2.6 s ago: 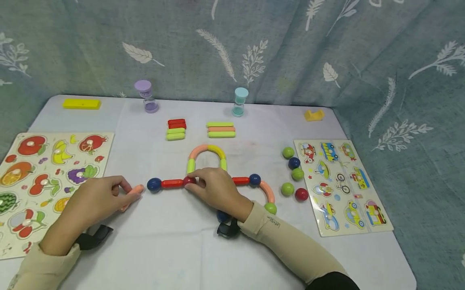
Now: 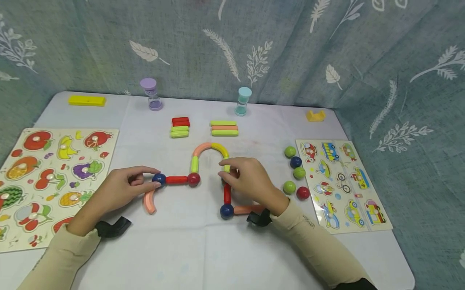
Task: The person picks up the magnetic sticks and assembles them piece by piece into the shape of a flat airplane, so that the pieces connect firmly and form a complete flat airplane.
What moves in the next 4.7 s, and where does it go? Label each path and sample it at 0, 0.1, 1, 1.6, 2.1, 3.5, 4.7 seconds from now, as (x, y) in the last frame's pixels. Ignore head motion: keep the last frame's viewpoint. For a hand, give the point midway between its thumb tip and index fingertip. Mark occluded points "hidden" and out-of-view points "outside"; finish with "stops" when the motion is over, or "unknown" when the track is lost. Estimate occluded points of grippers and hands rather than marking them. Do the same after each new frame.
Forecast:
green magnetic ball: (289, 188) (289, 188) (289, 188) (288, 182) (199, 215) (154, 216) (153, 216)
left hand: (150, 180) (150, 179) (150, 178) (150, 179) (149, 178) (149, 178) (140, 188)
right hand: (211, 170) (221, 168) (283, 188) (279, 182) (193, 216) (146, 214) (154, 213)

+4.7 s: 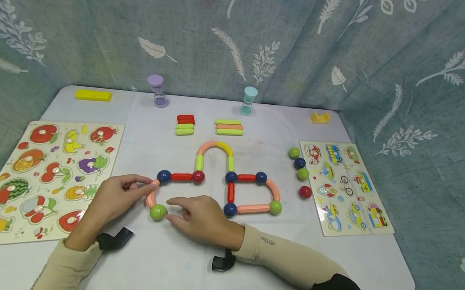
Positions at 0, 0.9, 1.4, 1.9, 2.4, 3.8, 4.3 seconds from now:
long lime green magnetic stick: (229, 132) (229, 132) (229, 132) (229, 132) (229, 132) (182, 208) (182, 214)
left hand: (145, 184) (149, 205) (150, 210) stops
right hand: (159, 209) (202, 138) (177, 129) (198, 130) (220, 133) (178, 211) (175, 217)

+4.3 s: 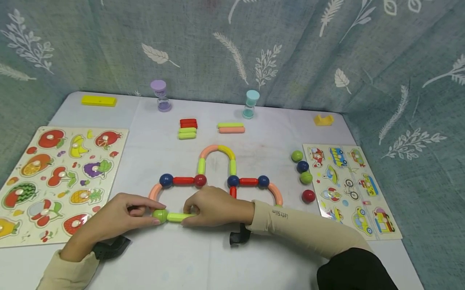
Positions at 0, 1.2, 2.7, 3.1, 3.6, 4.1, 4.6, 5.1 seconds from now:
red magnetic ball: (308, 196) (308, 196) (226, 207) (212, 213) (211, 215) (211, 215) (201, 207) (201, 207)
left hand: (153, 213) (152, 214) (162, 218) (161, 216) (158, 216) (157, 216) (156, 216) (149, 214)
right hand: (176, 220) (235, 174) (219, 208) (206, 215) (204, 218) (204, 219) (194, 180) (193, 181)

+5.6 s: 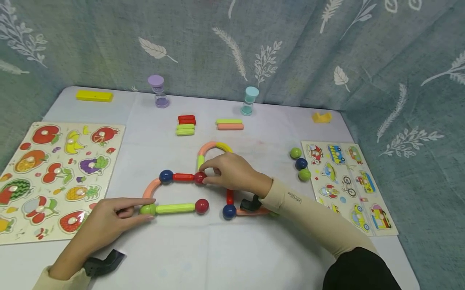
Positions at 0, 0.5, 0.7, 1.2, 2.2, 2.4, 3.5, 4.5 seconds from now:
short lime green magnetic stick: (185, 132) (185, 132) (185, 132) (185, 132) (185, 132) (185, 132) (193, 154) (196, 195)
right hand: (194, 179) (218, 215) (220, 213) (226, 212) (188, 134) (180, 132) (185, 155) (189, 193)

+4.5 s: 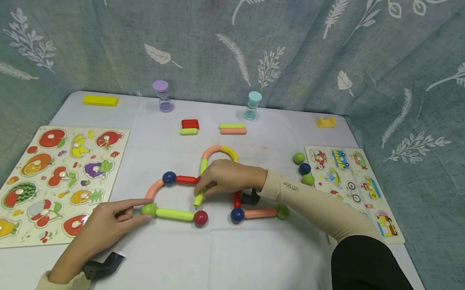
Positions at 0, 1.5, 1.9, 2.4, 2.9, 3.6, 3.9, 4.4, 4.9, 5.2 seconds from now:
left hand: (143, 210) (142, 209) (143, 209) (144, 210) (144, 212) (144, 210) (145, 210) (189, 214) (198, 215) (195, 217)
right hand: (192, 198) (193, 202) (192, 203) (193, 221) (196, 213) (194, 217) (193, 219) (220, 186) (232, 149) (221, 132)

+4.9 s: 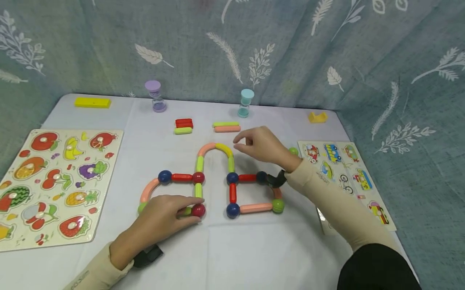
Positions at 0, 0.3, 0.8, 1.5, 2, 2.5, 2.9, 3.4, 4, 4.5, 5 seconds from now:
long pink magnetic stick: (227, 129) (227, 129) (230, 138) (240, 157) (227, 212) (214, 233) (211, 234) (207, 237) (203, 238) stops
right hand: (226, 146) (215, 130) (221, 138) (231, 157) (219, 209) (205, 230) (201, 232) (198, 236) (200, 245) (208, 220) (221, 131)

